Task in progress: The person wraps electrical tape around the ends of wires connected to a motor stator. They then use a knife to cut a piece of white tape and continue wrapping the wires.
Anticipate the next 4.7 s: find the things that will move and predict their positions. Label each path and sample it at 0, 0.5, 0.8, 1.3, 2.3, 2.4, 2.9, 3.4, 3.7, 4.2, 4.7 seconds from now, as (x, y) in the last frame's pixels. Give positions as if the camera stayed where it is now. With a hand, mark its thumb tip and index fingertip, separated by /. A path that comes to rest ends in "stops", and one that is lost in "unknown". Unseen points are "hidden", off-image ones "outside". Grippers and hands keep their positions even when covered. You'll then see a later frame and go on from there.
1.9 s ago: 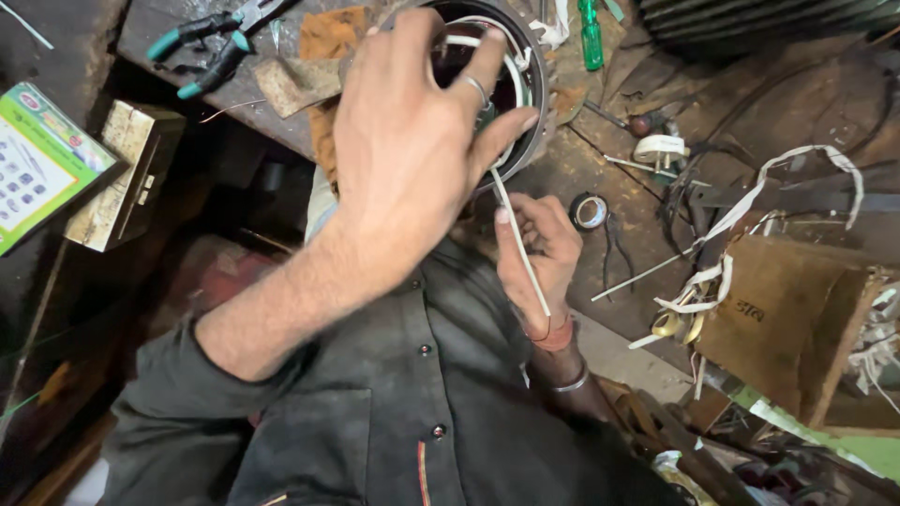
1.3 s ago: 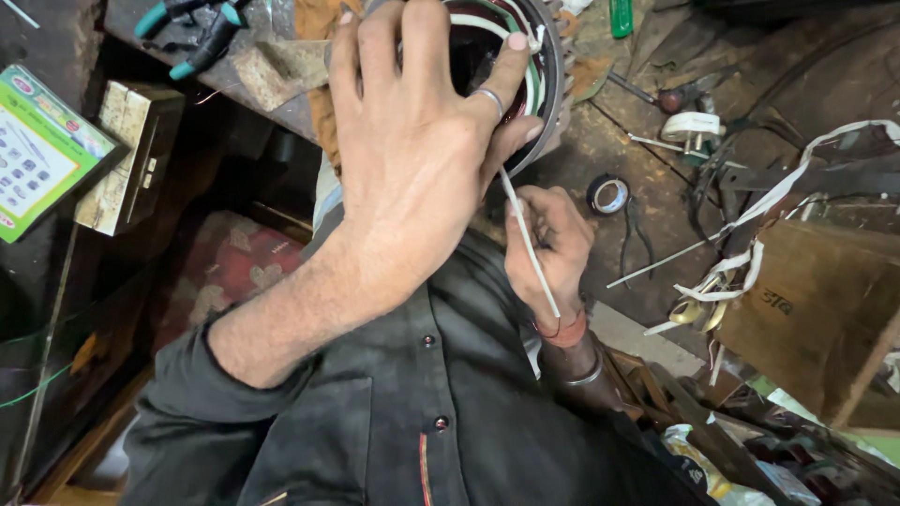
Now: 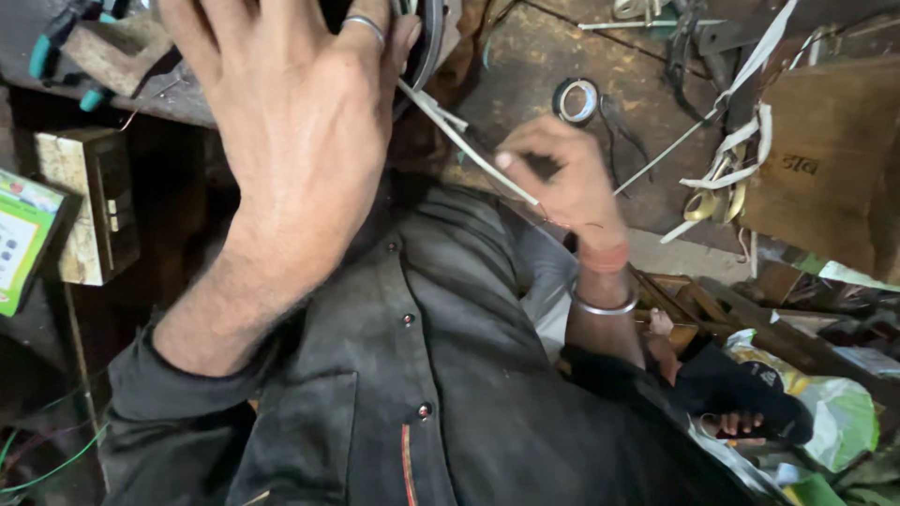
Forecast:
motor stator in grey housing: (387, 21) outside outside outside outside stops
white sleeved lead wire: (468, 148) (459, 145) (483, 132) (548, 9) stops
thin copper wire piece: hidden hidden hidden hidden (637, 123) (644, 97) (464, 179) (453, 187) (390, 235) (378, 229) (477, 137)
left hand: (379, 52)/(364, 13) (408, 43)/outside (395, 105)/outside (409, 77)/outside (489, 299)/(486, 192) (498, 286)/(499, 192) (399, 243)/(399, 241) (374, 258)/(361, 250) (384, 257)/(385, 253) (330, 253)/(322, 232) (380, 250)/(373, 246)
right hand: (508, 157)/(507, 146) (505, 204)/(490, 164) (562, 187)/(517, 159) (611, 299)/(557, 270) (592, 167)/(531, 168) (589, 141)/(542, 133) (600, 93)/(558, 68) (440, 192)/(427, 178) (398, 232)/(394, 214) (413, 213)/(404, 198) (495, 155)/(488, 139)

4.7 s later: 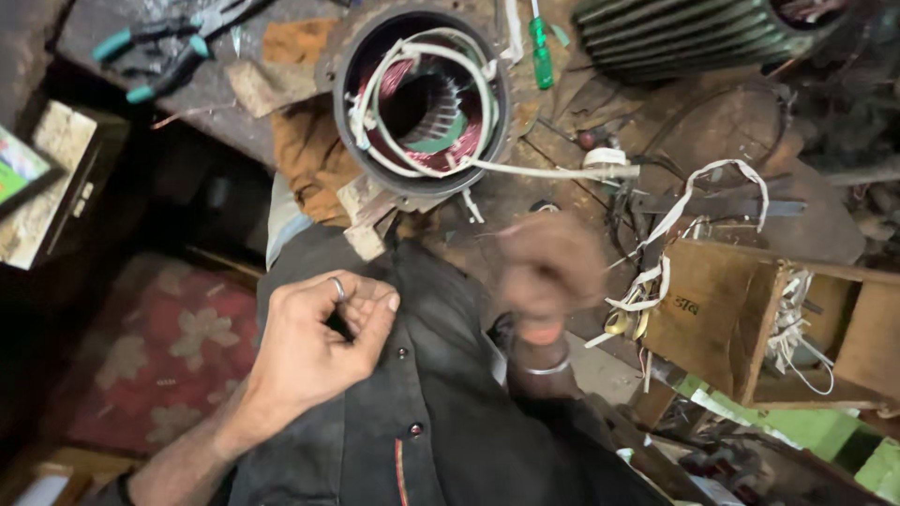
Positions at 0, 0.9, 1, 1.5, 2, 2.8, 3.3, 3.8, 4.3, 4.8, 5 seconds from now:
motor stator in grey housing: (425, 104) (425, 104) (425, 104) (425, 104) (425, 104) (449, 109) (466, 109) (429, 109) stops
thin copper wire piece: (499, 233) (510, 282) (496, 270) (526, 172) (516, 170) (489, 160) (499, 205) (509, 247) (514, 214) (519, 184) (493, 183)
left hand: (396, 301)/(390, 296) (477, 283)/(475, 268) (475, 279)/(473, 264) (485, 231)/(487, 203) (498, 219)/(506, 196) (493, 219)/(514, 203) (495, 216)/(517, 205) (449, 301)/(436, 251) (487, 274)/(467, 243) (504, 221)/(516, 197) (494, 211)/(502, 186)
right hand: (507, 249)/(510, 237) (567, 314)/(564, 285) (537, 287)/(531, 262) (555, 191)/(551, 180) (530, 175)/(537, 170) (507, 166)/(487, 155) (487, 173)/(482, 184) (538, 234)/(550, 228) (524, 228)/(539, 225) (535, 195)/(512, 199) (520, 193)/(497, 201)

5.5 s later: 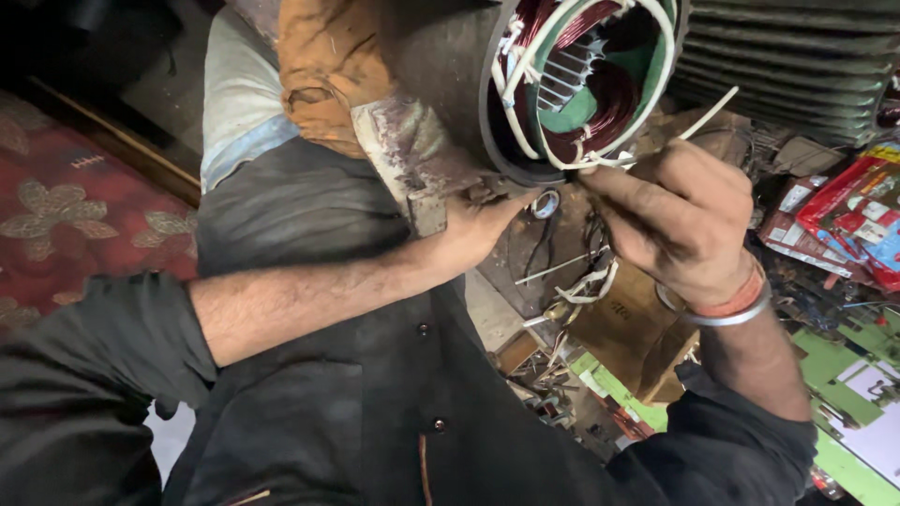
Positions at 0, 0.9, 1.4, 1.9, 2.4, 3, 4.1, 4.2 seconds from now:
motor stator in grey housing: (555, 77) (557, 81) (545, 81) (524, 66) (516, 116) (503, 113) (520, 105) (525, 102)
white sleeved lead wire: (668, 145) (647, 178) (574, 211) (574, 211) (574, 211) (574, 211) (582, 190) (581, 188)
left hand: (541, 184)/(542, 168) (514, 215)/(541, 193) (525, 197)/(519, 180) (433, 197)/(441, 185) (444, 232)/(453, 217) (428, 235)/(420, 239) (445, 236)/(448, 239) (446, 233)/(450, 236)
right hand: (597, 210)/(591, 176) (581, 229)/(601, 191) (685, 221)/(681, 188) (629, 231)/(631, 217) (550, 282)/(551, 259) (531, 267)/(544, 262) (522, 266)/(508, 216) (528, 265)/(510, 217)

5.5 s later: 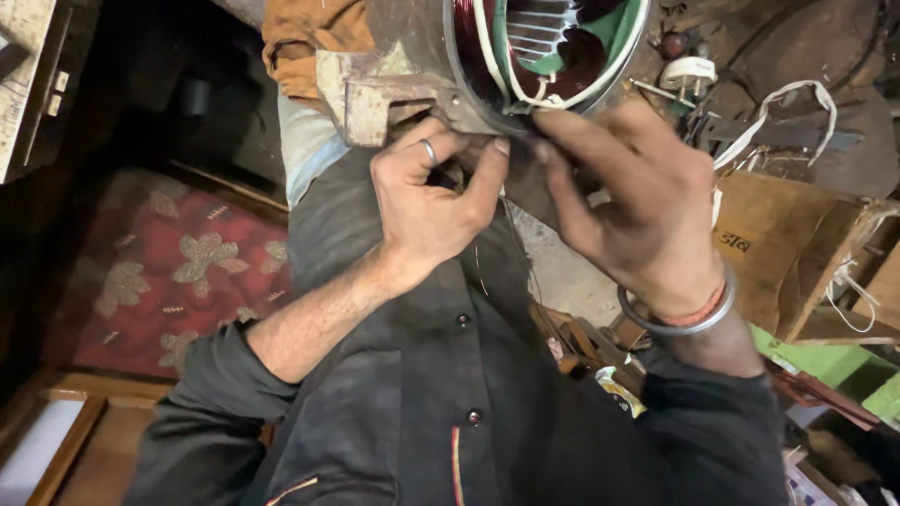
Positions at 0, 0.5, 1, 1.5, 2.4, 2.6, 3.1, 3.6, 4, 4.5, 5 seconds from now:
motor stator in grey housing: (517, 45) (523, 36) (529, 41) (533, 38) (532, 23) (523, 35) (531, 14) outside outside outside (532, 5)
white sleeved lead wire: (562, 112) (565, 125) (568, 129) (589, 153) (580, 119) (547, 114) (576, 114) (549, 97) (541, 85) (547, 89) (536, 97)
thin copper wire piece: (478, 264) (462, 271) (463, 256) (472, 223) (451, 210) (424, 224) (471, 219) (524, 214) (518, 208) (513, 206) (486, 197)
left hand: (496, 143)/(489, 141) (478, 171)/(479, 160) (489, 155)/(488, 142) (433, 266)/(446, 252) (400, 275)/(394, 273) (389, 258)/(373, 262) (488, 213)/(443, 138) (484, 180)/(477, 172) (510, 201)/(489, 215) (499, 210)/(469, 226) (475, 226)/(447, 242)
right hand: (558, 155)/(558, 112) (557, 166)/(548, 123) (579, 185)/(573, 139) (594, 251)/(601, 185) (593, 132)/(609, 121) (574, 137)/(580, 118) (604, 128)/(612, 117) (585, 138)/(577, 102) (575, 130)/(556, 105) (590, 148)/(561, 104) (582, 153)/(549, 114)

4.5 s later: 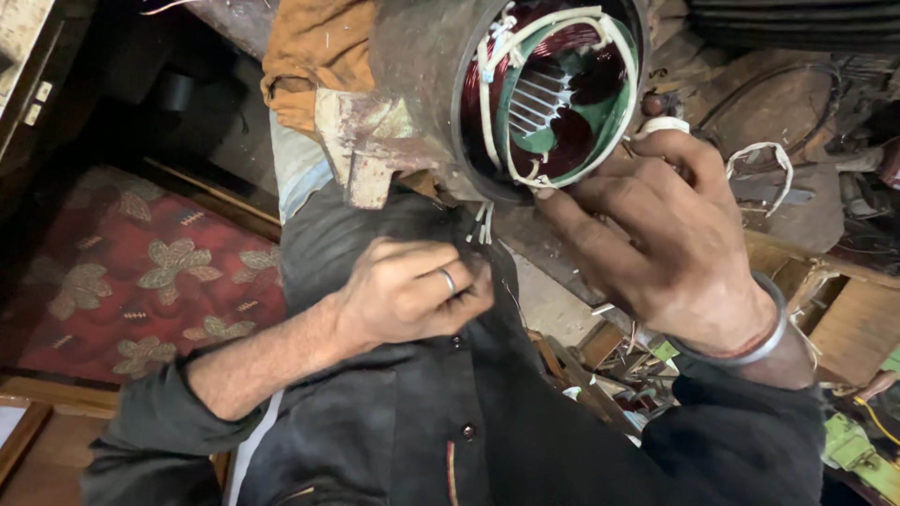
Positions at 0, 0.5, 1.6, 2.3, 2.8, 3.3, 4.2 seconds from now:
motor stator in grey housing: (527, 96) (527, 113) (540, 114) (530, 98) (549, 101) (555, 105) (509, 157)
white sleeved lead wire: (534, 186) (524, 183) (519, 211) (500, 220) (510, 227) (510, 227) (483, 206)
thin copper wire piece: (495, 267) (470, 254) (465, 316) (456, 297) (459, 297) (459, 303) (454, 314)
left hand: (482, 270)/(453, 285) (458, 280)/(429, 295) (485, 204)/(468, 207) (466, 216)/(446, 219) (461, 224)/(435, 232) (470, 231)/(434, 241) (463, 217)/(486, 195)
right hand: (570, 232)/(546, 195) (562, 232)/(535, 198) (550, 240)/(535, 220) (545, 214)/(527, 205) (554, 227)/(541, 200) (562, 230)/(559, 194) (583, 202)/(564, 188)

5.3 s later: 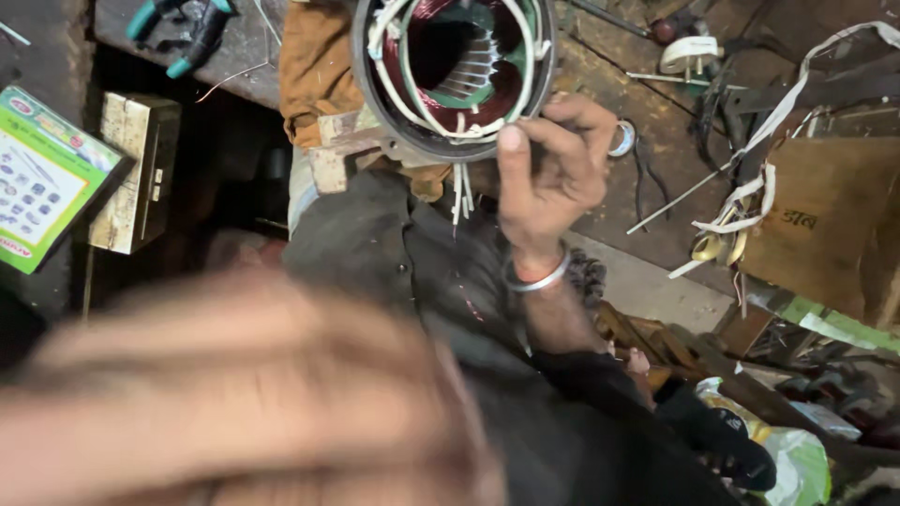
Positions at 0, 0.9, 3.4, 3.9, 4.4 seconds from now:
motor stator in grey housing: (450, 70) (433, 74) hidden (339, 6) (419, 63)
white sleeved lead wire: (460, 190) (460, 190) hidden (451, 200) (444, 206)
thin copper wire piece: (467, 292) (467, 292) (451, 281) (444, 314) hidden
right hand: (505, 135)/(522, 122) (498, 148)/(511, 126) (464, 337)/(447, 350) (474, 357)/(457, 358) (505, 259)/(552, 218)

